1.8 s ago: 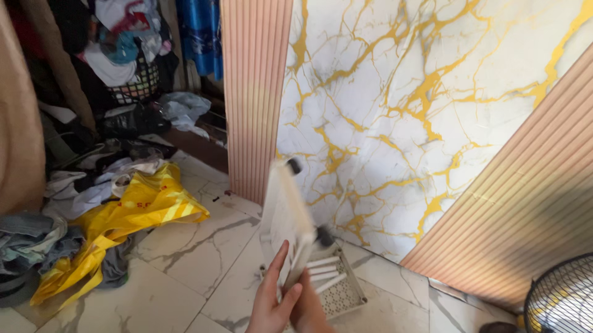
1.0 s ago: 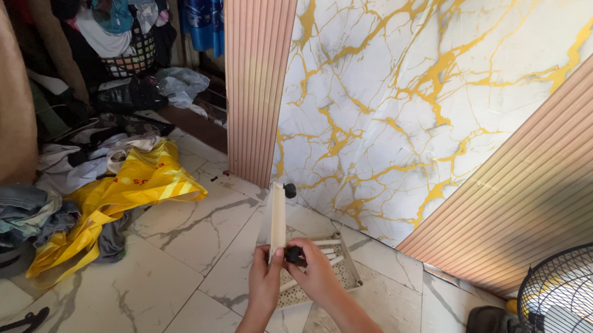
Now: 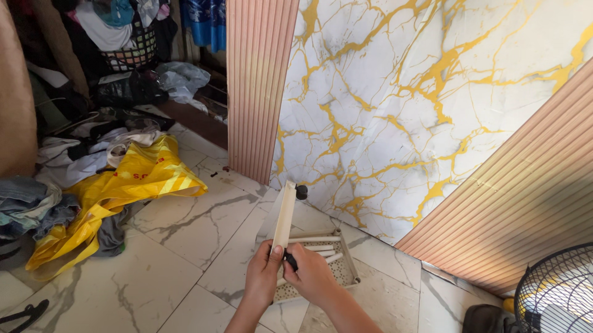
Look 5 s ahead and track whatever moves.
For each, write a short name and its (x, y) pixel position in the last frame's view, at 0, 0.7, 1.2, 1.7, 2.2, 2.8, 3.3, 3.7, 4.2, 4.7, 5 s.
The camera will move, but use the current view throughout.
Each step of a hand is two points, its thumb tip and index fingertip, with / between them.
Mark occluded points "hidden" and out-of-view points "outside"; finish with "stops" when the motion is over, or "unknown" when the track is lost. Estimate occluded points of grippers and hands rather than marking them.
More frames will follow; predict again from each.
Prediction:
cream perforated tray with black caster wheels: (281, 224) (272, 212) (273, 209) (263, 208) (277, 204) (276, 204) (312, 203) (299, 212) (279, 198) (290, 202) (301, 208)
left hand: (278, 245)/(282, 245) (273, 250)/(278, 245) (277, 257)/(282, 246) (280, 258)/(278, 248) (288, 259)/(287, 243) (289, 265)/(283, 244) (284, 276)/(287, 243) (224, 251)/(241, 225) (278, 254)/(274, 239) (282, 256)/(287, 257) (291, 258)/(288, 265)
right hand: (284, 265)/(289, 254) (293, 263)/(301, 236) (292, 276)/(297, 243) (303, 261)/(302, 245) (305, 264)/(308, 244) (310, 269)/(308, 252) (344, 221)/(331, 214) (335, 223)/(336, 213) (287, 270)/(299, 235) (296, 267)/(302, 250) (300, 269)/(308, 262)

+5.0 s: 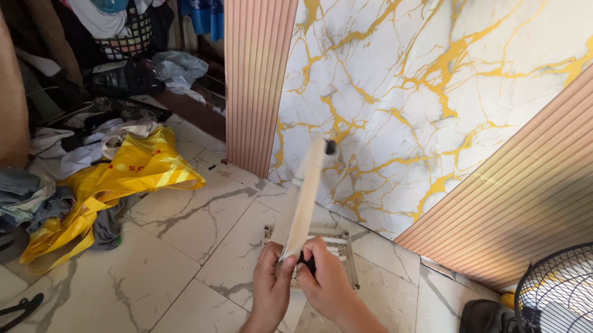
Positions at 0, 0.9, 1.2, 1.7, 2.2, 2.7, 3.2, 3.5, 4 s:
cream perforated tray with black caster wheels: (302, 203) (316, 211) (315, 226) (314, 224) (289, 212) (284, 214) (287, 215) (288, 209) (283, 206)
left hand: (292, 255)/(289, 261) (262, 248)/(275, 245) (248, 248)/(256, 236) (252, 256)/(253, 252) (273, 243)/(274, 237) (270, 239)/(273, 236) (280, 246)/(284, 244) (286, 252)/(289, 252) (287, 261)/(290, 253)
right hand: (301, 266)/(309, 259) (302, 277)/(297, 252) (338, 223)/(341, 218) (382, 209)/(384, 196) (289, 257)/(290, 256) (278, 257)/(286, 240) (289, 257)/(290, 254) (301, 257)/(297, 259) (306, 261)/(299, 264)

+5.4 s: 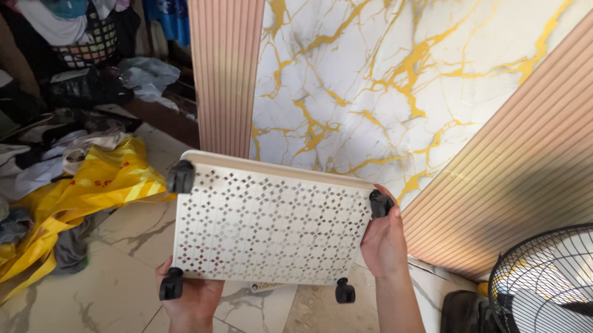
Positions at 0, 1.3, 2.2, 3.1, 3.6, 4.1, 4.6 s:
cream perforated tray with black caster wheels: (271, 224) (218, 202) (201, 221) hidden hidden hidden hidden
cream perforated tray without wheels: (269, 286) (269, 286) (289, 239) outside outside (259, 260) (245, 243)
white plastic tube: (281, 258) (281, 258) (286, 235) hidden hidden (278, 325) (245, 303)
white plastic tube: (282, 235) (282, 235) (283, 222) (239, 277) (239, 261) (263, 239) (268, 238)
white plastic tube: (280, 244) (280, 244) (280, 229) (255, 273) (249, 267) (269, 251) (271, 249)
white plastic tube: (279, 249) (279, 249) (281, 233) (259, 289) (274, 298) (271, 259) (273, 256)
left hand: (168, 259)/(186, 237) (209, 250)/(206, 241) (186, 270)/(190, 263) (208, 238)/(236, 231) (208, 259)/(216, 251) (224, 250)/(225, 243) (211, 250)/(220, 242)
right hand: (398, 206)/(376, 185) (304, 235)/(309, 225) (311, 278)/(309, 276) (288, 277)/(280, 275) (273, 282)/(265, 268) (272, 278)/(259, 267) (266, 282)/(257, 271)

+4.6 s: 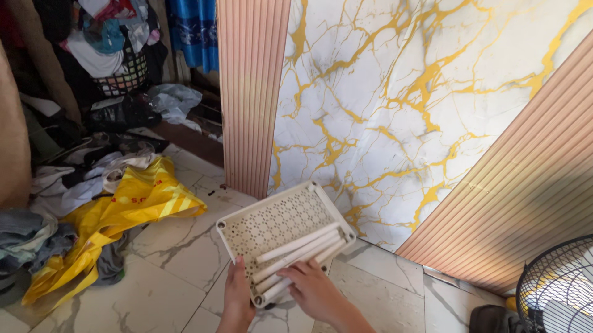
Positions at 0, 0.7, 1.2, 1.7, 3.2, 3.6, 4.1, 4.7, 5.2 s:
cream perforated tray without wheels: (284, 240) (247, 225) (252, 226) (237, 215) (268, 216) (274, 225) (289, 205) (180, 168) (207, 165)
white plastic tube: (306, 268) (316, 250) (336, 225) (345, 215) (321, 193) (323, 199) (327, 198) (271, 249) (264, 253)
white plastic tube: (297, 242) (221, 211) (260, 231) (302, 252) stops
white plastic tube: (296, 255) (235, 218) (259, 239) (280, 258) stops
white plastic tube: (299, 262) (244, 224) (259, 240) (273, 255) stops
left hand: (237, 259)/(245, 252) (224, 254)/(223, 246) (263, 269)/(242, 248) (241, 255)/(221, 239) (262, 273)/(275, 279) (269, 268)/(283, 279) (237, 252)/(253, 248) (176, 245)/(182, 235) (192, 244)/(198, 234)
right hand: (291, 290)/(282, 279) (338, 252)/(346, 239) (344, 241)/(351, 233) (355, 236)/(362, 228) (335, 243)/(337, 224) (332, 243)/(334, 229) (335, 241)/(340, 224) (326, 257)/(319, 247) (323, 261)/(317, 251)

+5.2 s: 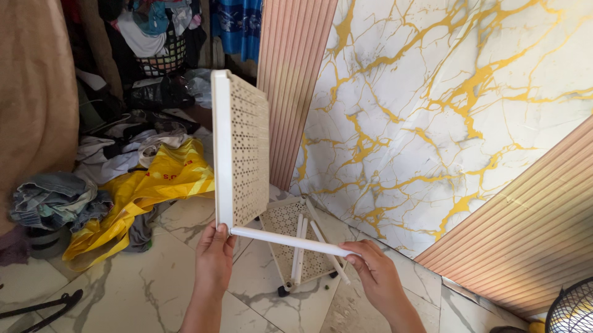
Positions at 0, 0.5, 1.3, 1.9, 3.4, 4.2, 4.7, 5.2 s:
cream perforated tray without wheels: (241, 151) (249, 154) (219, 184) (193, 206) (254, 209) (244, 223) (238, 201) (193, 182)
white plastic tube: (293, 241) (291, 245) (293, 253) (285, 246) (252, 315) (230, 326) (305, 197) (255, 151)
white plastic tube: (330, 252) (330, 252) (330, 252) (328, 256) (308, 214) (306, 223) (291, 251) (279, 220)
left hand: (220, 226)/(226, 218) (221, 229)/(228, 221) (222, 233)/(215, 211) (197, 232)/(188, 219) (237, 230)/(233, 241) (237, 235)/(227, 246) (210, 240)/(232, 224) (202, 228)/(196, 220)
right hand: (349, 257)/(344, 247) (343, 260)/(338, 250) (336, 254)/(337, 239) (335, 282)/(333, 271) (350, 243)/(346, 227) (343, 250)/(341, 238) (338, 253)/(332, 241) (310, 270)/(314, 251)

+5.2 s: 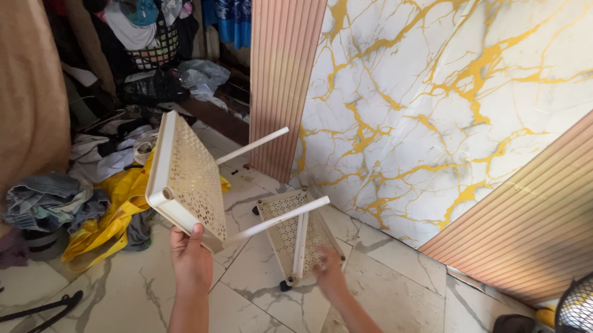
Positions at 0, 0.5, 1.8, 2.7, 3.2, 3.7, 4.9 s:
cream perforated tray without wheels: (188, 180) (215, 184) (234, 216) (238, 186) (238, 191) (228, 185) (186, 189)
white plastic tube: (252, 146) (280, 163) (270, 193) (295, 174) (298, 178) (283, 137) (233, 94)
white plastic tube: (278, 219) (288, 244) (302, 253) (285, 266) (280, 273) (292, 239) (272, 198)
white plastic tube: (303, 244) (307, 237) (296, 223) (285, 233) (281, 237) (288, 249) (281, 237)
white plastic tube: (297, 241) (297, 241) (297, 241) (297, 241) (297, 241) (297, 241) (283, 239)
left hand: (199, 229)/(193, 220) (213, 229)/(209, 220) (243, 244)/(235, 224) (222, 235)/(225, 226) (218, 236)/(219, 230) (215, 227)/(219, 211) (201, 232)/(200, 218)
right hand: (313, 266)/(317, 247) (312, 267)/(313, 257) (363, 230)/(352, 225) (344, 241)/(338, 233) (335, 242)/(330, 239) (338, 245)/(332, 241) (296, 265)/(299, 259)

